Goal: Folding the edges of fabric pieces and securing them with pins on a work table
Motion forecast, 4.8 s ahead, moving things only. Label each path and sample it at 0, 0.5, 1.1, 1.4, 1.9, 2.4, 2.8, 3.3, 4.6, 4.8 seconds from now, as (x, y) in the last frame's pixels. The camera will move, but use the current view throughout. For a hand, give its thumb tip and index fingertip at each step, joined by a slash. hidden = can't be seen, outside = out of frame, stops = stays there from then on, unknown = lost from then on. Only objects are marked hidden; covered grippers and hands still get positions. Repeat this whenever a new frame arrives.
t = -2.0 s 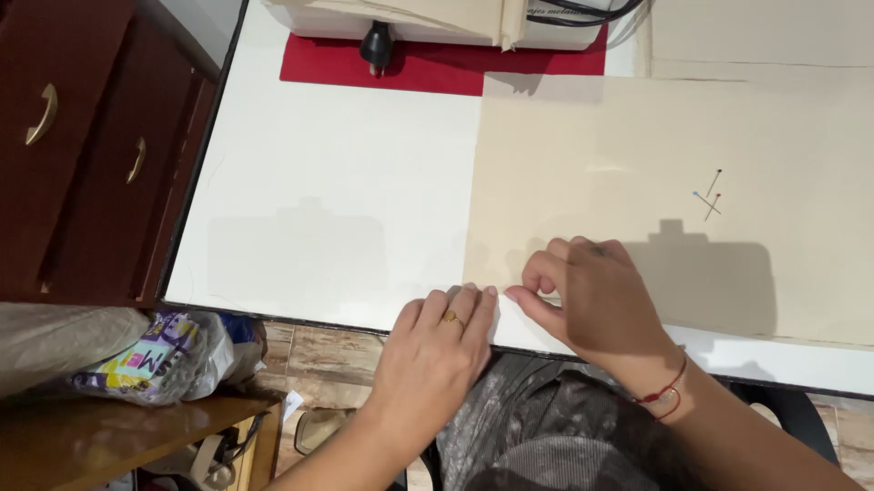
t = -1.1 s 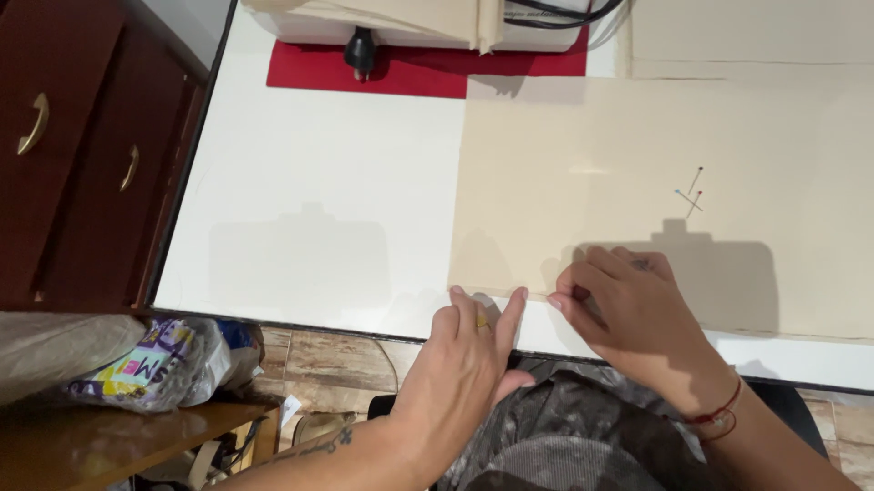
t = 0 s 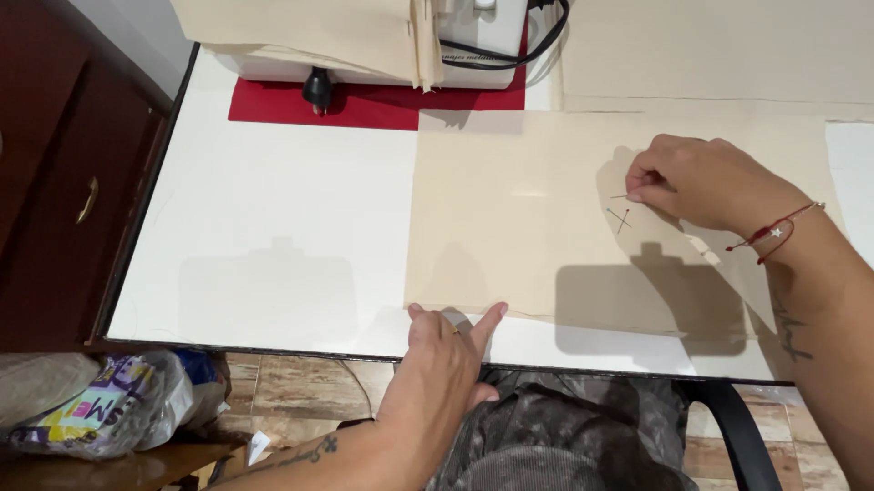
cream fabric piece: (628, 221) (623, 219) (611, 214) (606, 218) (606, 220) (615, 227) (622, 222) (628, 220) stops
black-headed pin: (623, 196) (498, 309) (479, 313) (476, 310) (476, 310) (473, 310) (494, 316) (500, 318) (494, 320) (493, 319)
left hand: (489, 396)/(503, 303) (495, 390)/(509, 295) (484, 375)/(451, 298) (481, 373)/(445, 301) (484, 374)/(451, 303) (479, 365)/(450, 304) (499, 379)/(474, 316) (503, 376)/(480, 321) (494, 378)/(470, 320) (491, 376)/(470, 319)
right hand: (644, 189)/(650, 206) (518, 313)/(503, 305) (508, 306)/(492, 311) (497, 304)/(494, 309) (513, 310)/(489, 310) (503, 310)/(485, 307) (536, 317)/(505, 313) (524, 335)/(514, 320) (525, 315)/(501, 313) (528, 311)/(501, 310)

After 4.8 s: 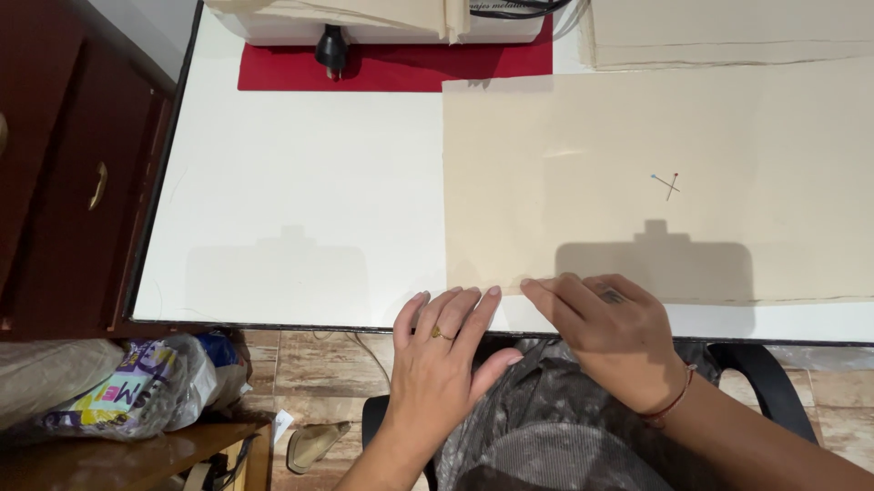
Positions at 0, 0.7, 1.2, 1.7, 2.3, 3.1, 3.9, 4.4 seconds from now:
black-headed pin: (519, 292) (512, 290) (511, 289) (495, 294) hidden hidden (515, 283) (515, 283)
left hand: (519, 350)/(495, 292) (523, 352)/(496, 296) (530, 349)/(510, 301) (495, 346)/(467, 292) (560, 360)/(543, 308) (582, 364)/(562, 301) (606, 372)/(579, 297) (622, 365)/(610, 296)
right hand: (555, 283)/(527, 282) (525, 280)/(550, 307) (533, 283)/(522, 289) (535, 310)/(516, 296) (571, 316)/(578, 302) (578, 304)/(594, 295) (623, 307)/(626, 295) (643, 306)/(655, 299)

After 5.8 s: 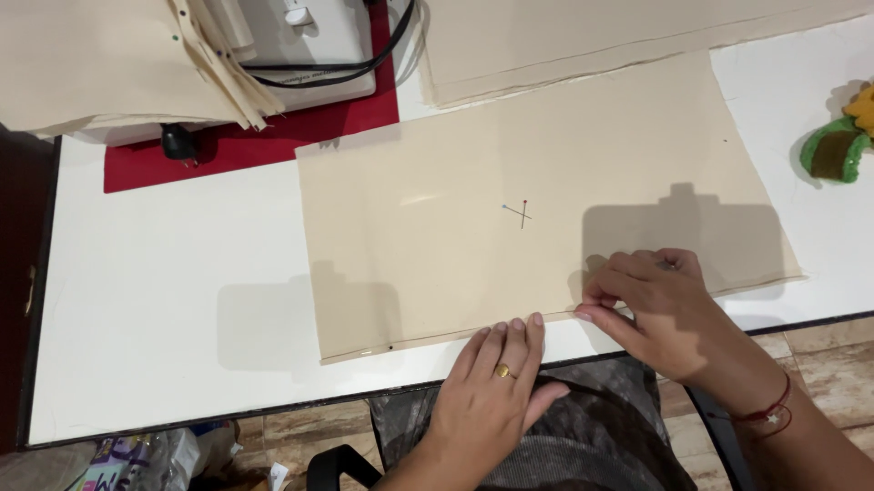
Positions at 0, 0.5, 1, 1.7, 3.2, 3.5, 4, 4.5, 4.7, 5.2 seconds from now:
cream fabric piece: (533, 211) (530, 210) (503, 206) (506, 210) (493, 208) (493, 209) (496, 210) stops
red-headed pin: (524, 214) (524, 214) (524, 214) (524, 214) (563, 314) (558, 312) (547, 314) (546, 306) (546, 305) (429, 339)
left hand: (571, 385)/(537, 317) (588, 377)/(563, 316) (563, 377)/(546, 312) (603, 419)/(568, 304) (586, 389)/(542, 302) (558, 371)/(524, 316) (564, 379)/(532, 317) (569, 375)/(533, 315) (571, 374)/(538, 314) (558, 376)/(531, 319)
right hand: (587, 307)/(598, 311) (608, 308)/(619, 310) (592, 304)/(600, 309) (578, 270)/(599, 297) (576, 323)/(574, 303) (576, 313)/(571, 311) (575, 310)/(556, 302) (571, 298)/(556, 303) (568, 297)/(556, 303) (565, 317)/(560, 298)

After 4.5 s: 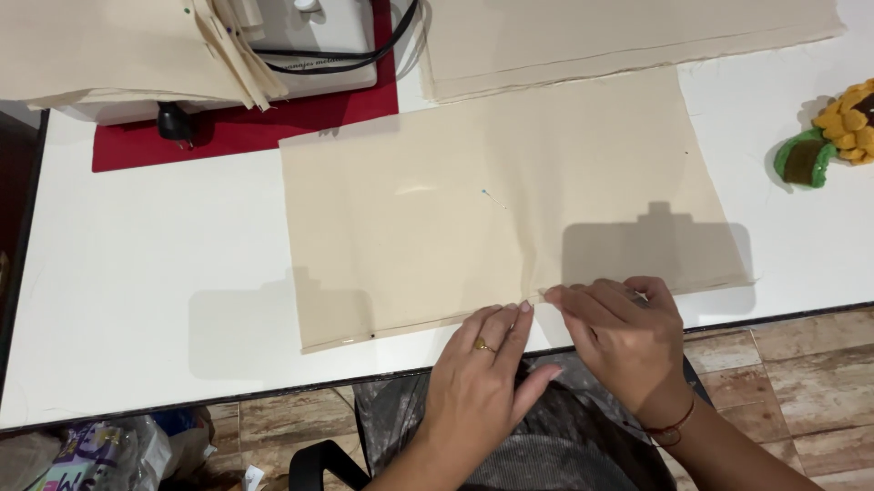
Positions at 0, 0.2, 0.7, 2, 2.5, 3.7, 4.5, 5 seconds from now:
cream fabric piece: (500, 203) (502, 204) (500, 202) (398, 226) stops
red-headed pin: (541, 297) (541, 297) (424, 327) stops
left hand: (561, 364)/(528, 305) (564, 363)/(532, 305) (551, 365)/(526, 309) (396, 349)/(365, 313) (499, 368)/(469, 324) (537, 384)/(507, 316) (550, 369)/(528, 310) (565, 371)/(547, 310)
right hand: (564, 290)/(550, 295) (561, 290)/(550, 295) (558, 310)/(553, 291) (495, 328)/(497, 317) (509, 321)/(512, 314) (523, 309)/(542, 307) (556, 311)/(564, 306) (568, 302)/(583, 300)

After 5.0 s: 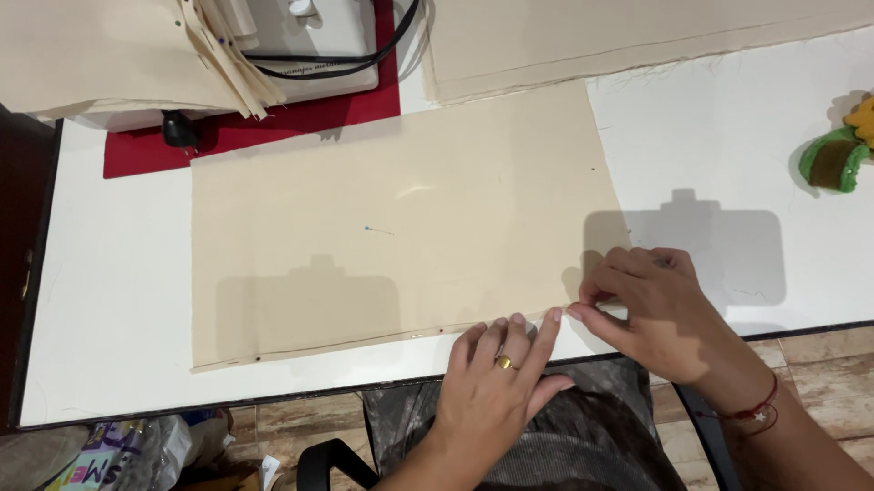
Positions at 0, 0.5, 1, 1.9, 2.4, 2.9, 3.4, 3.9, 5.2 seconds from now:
blue-headed pin: (378, 230) (378, 230) (378, 230) (378, 230) (378, 230) (378, 230) (459, 225) (539, 220) (620, 298)
left hand: (572, 378)/(553, 316) (592, 383)/(560, 311) (613, 381)/(582, 308) (638, 376)/(606, 298) (642, 371)/(624, 296) (635, 360)/(618, 315) (640, 363)/(609, 305) (643, 358)/(617, 295) (614, 356)/(591, 305)
right hand: (576, 307)/(592, 305) (601, 305)/(614, 303) (625, 301)/(626, 304) (632, 294)/(650, 295) (658, 280)/(658, 278) (410, 240)/(401, 234) (388, 238)/(393, 245) (549, 214)/(547, 213) (638, 307)/(633, 297)

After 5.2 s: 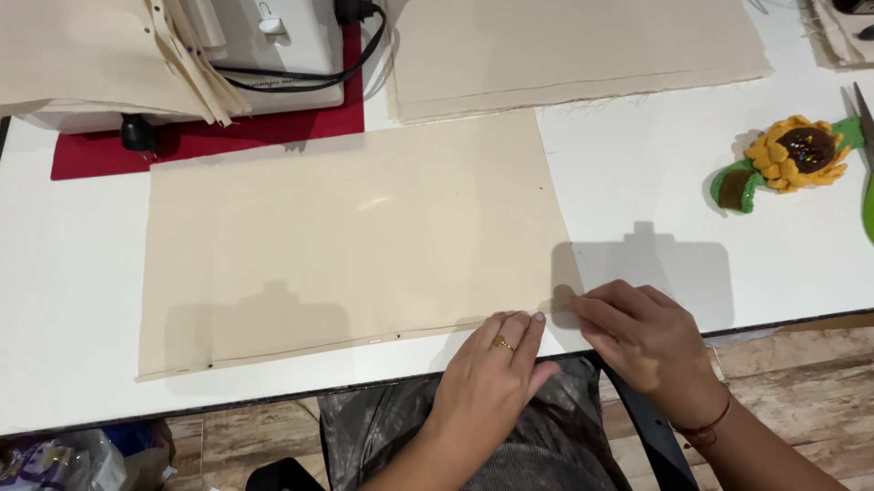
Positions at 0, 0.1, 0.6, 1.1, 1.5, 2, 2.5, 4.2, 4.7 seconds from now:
cream fabric piece: (352, 237) (352, 238) (353, 238) (351, 240) (356, 243) (352, 245) (359, 245) (241, 25) outside
blue-headed pin: (563, 310) (562, 310) (552, 312) (540, 313) (530, 310) (542, 318) (542, 318) hidden hidden
left hand: (558, 364)/(537, 316) (558, 365)/(536, 318) (551, 364)/(535, 322) (544, 364)/(530, 334) (546, 365)/(529, 343) (537, 362)/(522, 345) (478, 372)/(471, 336) outside outside
right hand: (579, 317)/(574, 308) (581, 316)/(573, 308) (575, 315)/(558, 303) (561, 300)/(544, 302) (545, 305)/(536, 306) (580, 321)/(557, 313) (555, 338)/(552, 292) unknown

